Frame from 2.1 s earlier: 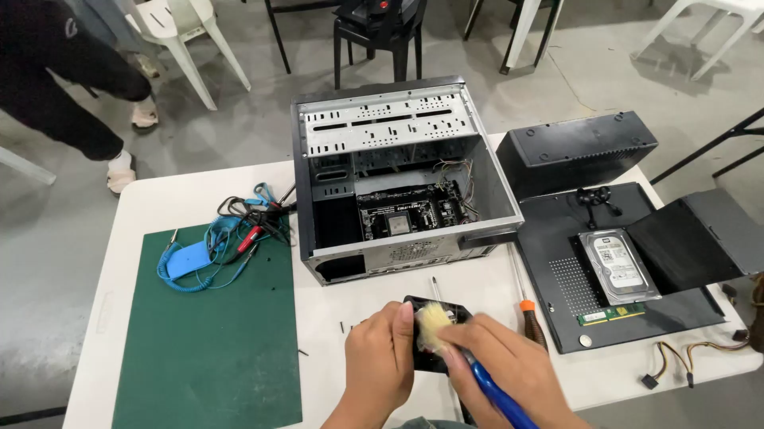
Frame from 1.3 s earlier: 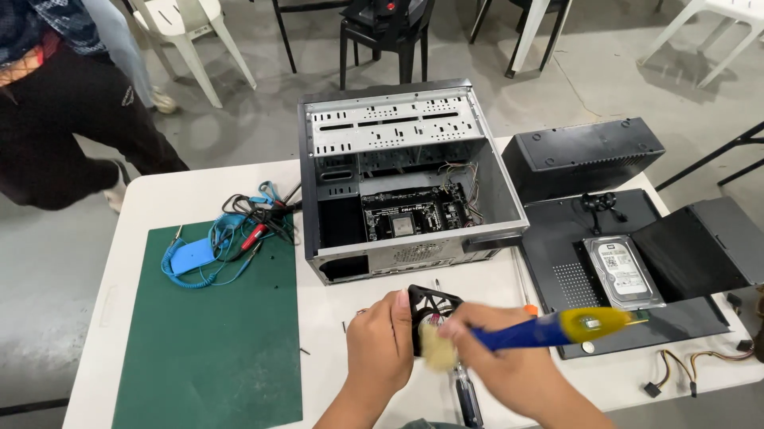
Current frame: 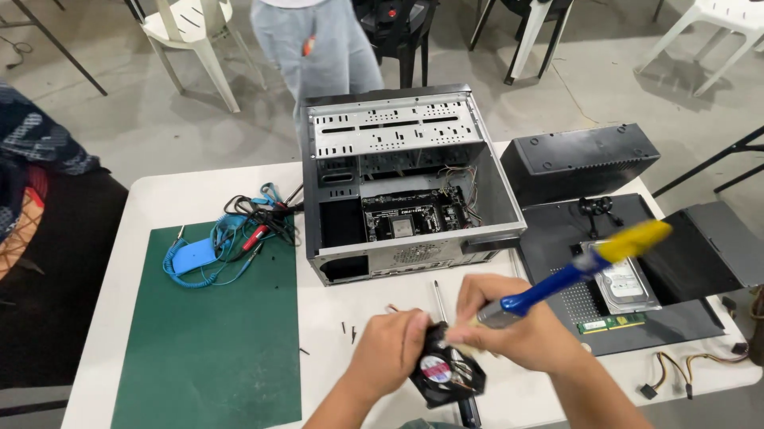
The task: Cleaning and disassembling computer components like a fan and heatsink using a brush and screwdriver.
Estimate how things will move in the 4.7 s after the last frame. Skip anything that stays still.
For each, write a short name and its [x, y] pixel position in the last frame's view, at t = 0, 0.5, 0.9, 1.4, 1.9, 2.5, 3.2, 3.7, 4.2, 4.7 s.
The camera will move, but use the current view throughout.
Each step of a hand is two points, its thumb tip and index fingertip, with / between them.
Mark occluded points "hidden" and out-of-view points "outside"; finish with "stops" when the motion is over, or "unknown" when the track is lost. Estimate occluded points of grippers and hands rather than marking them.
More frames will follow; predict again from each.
blue and yellow paintbrush: [552, 286] [539, 296] [504, 314] [454, 389] [459, 380] [498, 336] [540, 353] [533, 371] [504, 362] [565, 298]
small black cooling fan: [444, 368] [392, 305] [399, 304] [412, 284] [402, 280] [431, 316] [432, 314] [431, 308] [425, 321] [414, 330]
left hand: [424, 317]/[426, 339] [361, 274]/[397, 295] [366, 274]/[395, 300] [391, 282]/[403, 288] [380, 281]/[389, 276] [439, 317]/[418, 287] [428, 322]/[429, 302] [430, 326]/[430, 304] [430, 334]/[427, 312] [403, 311]/[405, 314]
right hand: [447, 339]/[470, 325] [480, 290]/[453, 300] [441, 334]/[433, 350] [410, 354]/[411, 334] [424, 348]/[414, 324] [456, 293]/[441, 284] [462, 312]/[468, 314] [443, 342]/[447, 348] [436, 325]/[440, 328] [469, 305]/[456, 308]

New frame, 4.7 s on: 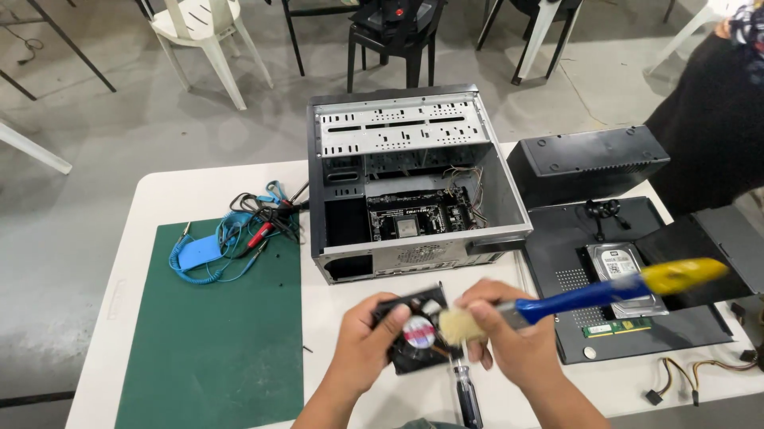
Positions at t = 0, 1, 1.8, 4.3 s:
blue and yellow paintbrush: [571, 302] [590, 333] [578, 325] [630, 334]
small black cooling fan: [417, 330] [436, 353] [441, 342] [519, 355]
left hand: [406, 311]/[409, 313] [422, 324]/[423, 334] [431, 314]/[435, 319] unknown
right hand: [473, 306]/[460, 309] [497, 301]/[484, 289] [504, 304]/[493, 306] [556, 336]/[537, 303]

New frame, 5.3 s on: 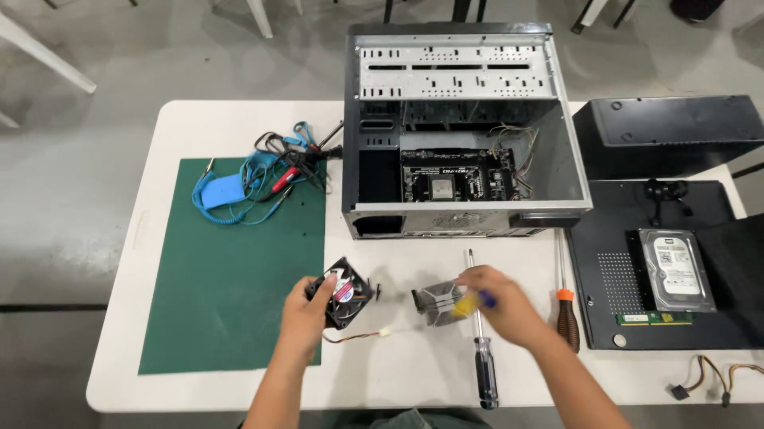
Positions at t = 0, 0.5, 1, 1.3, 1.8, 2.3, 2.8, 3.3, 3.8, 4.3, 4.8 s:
blue and yellow paintbrush: [480, 299] [406, 313] [494, 242] [599, 231] [524, 285] [494, 304] [542, 285] [478, 320] [495, 283] [453, 302] [450, 299]
small black cooling fan: [341, 292] [320, 294] [321, 288] stops
metal heatsink retaining clip: [438, 303] [452, 290] [448, 264] [464, 268] [443, 270] [423, 278] [421, 272] [428, 266] [345, 249] [320, 261] [332, 255]
left hand: [331, 277]/[329, 294] [313, 291]/[308, 277] [452, 277]/[456, 258] [454, 241]/[474, 235] [440, 246]/[467, 243] [422, 248]/[457, 240] [428, 268]/[428, 222] [404, 237]/[444, 238] [364, 244]/[368, 224] [326, 282]/[320, 258] [410, 259]/[450, 271]
right hand: [471, 297]/[454, 287] [425, 317]/[419, 298] [455, 271]/[458, 261] [522, 233]/[497, 231] [472, 282]/[448, 275] [463, 283]/[457, 303] [498, 257]/[486, 241] [438, 305]/[431, 296] [472, 263]/[468, 250] [451, 332]/[438, 283] [442, 323]/[448, 288]

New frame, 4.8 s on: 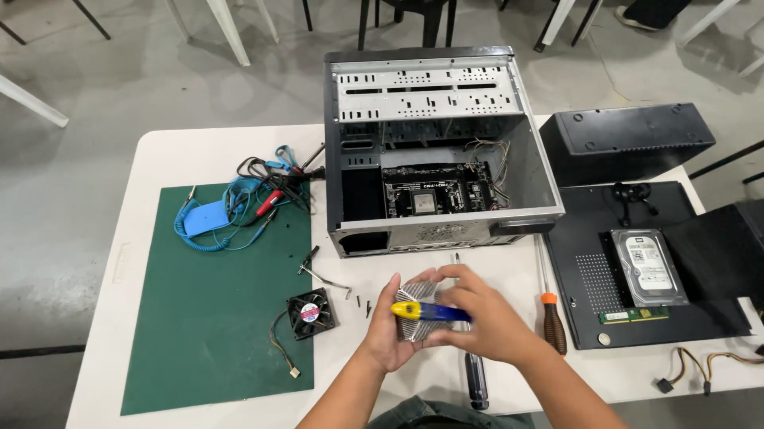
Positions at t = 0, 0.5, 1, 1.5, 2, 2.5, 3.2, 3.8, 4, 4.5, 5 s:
blue and yellow paintbrush: [439, 312] [511, 314] [493, 361] [505, 351] [533, 335] [504, 339] [480, 346] [496, 343] [493, 329] [519, 337] [490, 311]
finned aluminium heatsink: [420, 310] [416, 295] [427, 298] [427, 298] [424, 299] [422, 299] [418, 303] [412, 296] [408, 294] [414, 297] [395, 281]
left hand: [398, 276]/[438, 285] [396, 260]/[433, 252] [407, 266]/[442, 256] [410, 265]/[448, 251] [409, 267]/[442, 249] [408, 268]/[439, 253] [398, 270]/[435, 260] [384, 260]/[421, 248] [379, 261]/[417, 248] [388, 260]/[430, 248] [356, 255]/[397, 233]
right hand: [433, 337]/[437, 302] [451, 312]/[444, 293] [439, 336]/[419, 325] [439, 325]/[435, 325] [455, 301]/[453, 298] [444, 306]/[439, 301] [429, 318]/[424, 315] [430, 316]/[430, 310] [434, 302]/[432, 296] [436, 309]/[436, 299] [428, 319]/[436, 318]

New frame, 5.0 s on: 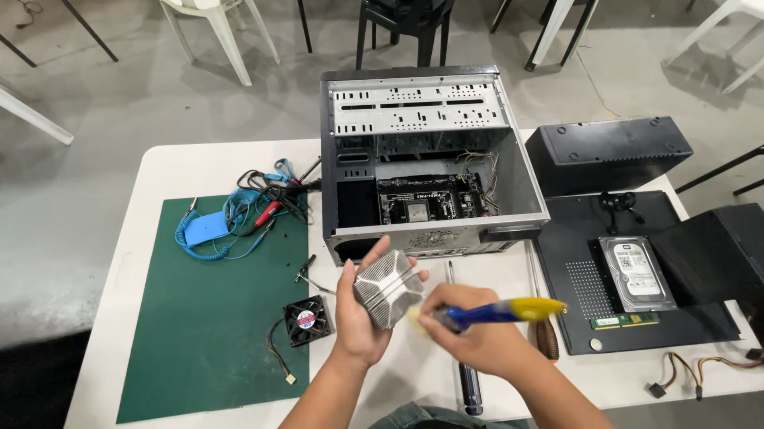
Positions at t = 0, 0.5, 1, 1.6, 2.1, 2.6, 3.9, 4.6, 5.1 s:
blue and yellow paintbrush: [480, 315] [473, 345] [491, 347] [538, 313] [508, 314] [485, 353] [512, 335] [526, 323] [483, 358]
finned aluminium heatsink: [389, 288] [393, 286] [393, 294] [396, 274] [404, 281] [407, 291] [409, 297] [391, 284] [391, 283]
left hand: [351, 263]/[391, 242] [363, 262]/[394, 254] [366, 264]/[396, 259] [354, 248]/[389, 240] [375, 254]/[392, 246] [397, 260]/[421, 270] [382, 262]/[400, 272] [358, 267]/[379, 258] [358, 267]/[381, 259]
right hand: [421, 324]/[428, 323] [404, 336]/[404, 324] [413, 327]/[409, 319] [433, 307]/[443, 303] [449, 304]/[430, 313] [436, 338]/[433, 333] [458, 300]/[450, 291] [447, 300]/[446, 291] [441, 316]/[430, 302]

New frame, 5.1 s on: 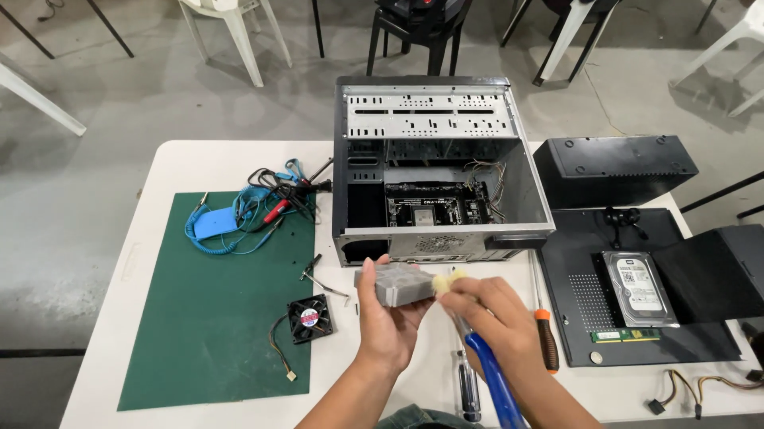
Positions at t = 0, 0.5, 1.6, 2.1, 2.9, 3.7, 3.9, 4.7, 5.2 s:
blue and yellow paintbrush: [487, 361] [494, 362] [574, 351] [571, 349] [532, 379] [531, 375] [491, 403] [488, 411] [528, 379]
finned aluminium heatsink: [398, 285] [396, 291] [420, 322] [424, 310] [434, 316] [436, 320] [463, 321] [459, 316] [439, 320]
left hand: [366, 268]/[389, 261] [368, 270]/[389, 267] [405, 287]/[423, 285] [417, 296]/[421, 279] [433, 311]/[436, 281] [419, 302]/[440, 284] [431, 309]/[462, 297] [462, 355]/[460, 288] [451, 343]/[447, 291]
right hand: [447, 318]/[436, 305] [423, 340]/[417, 331] [475, 327]/[469, 319] [486, 304]/[484, 294] [467, 335]/[458, 328] [461, 330]/[461, 323] [428, 356]/[431, 357] [436, 362]/[439, 357] [454, 333]/[460, 318]

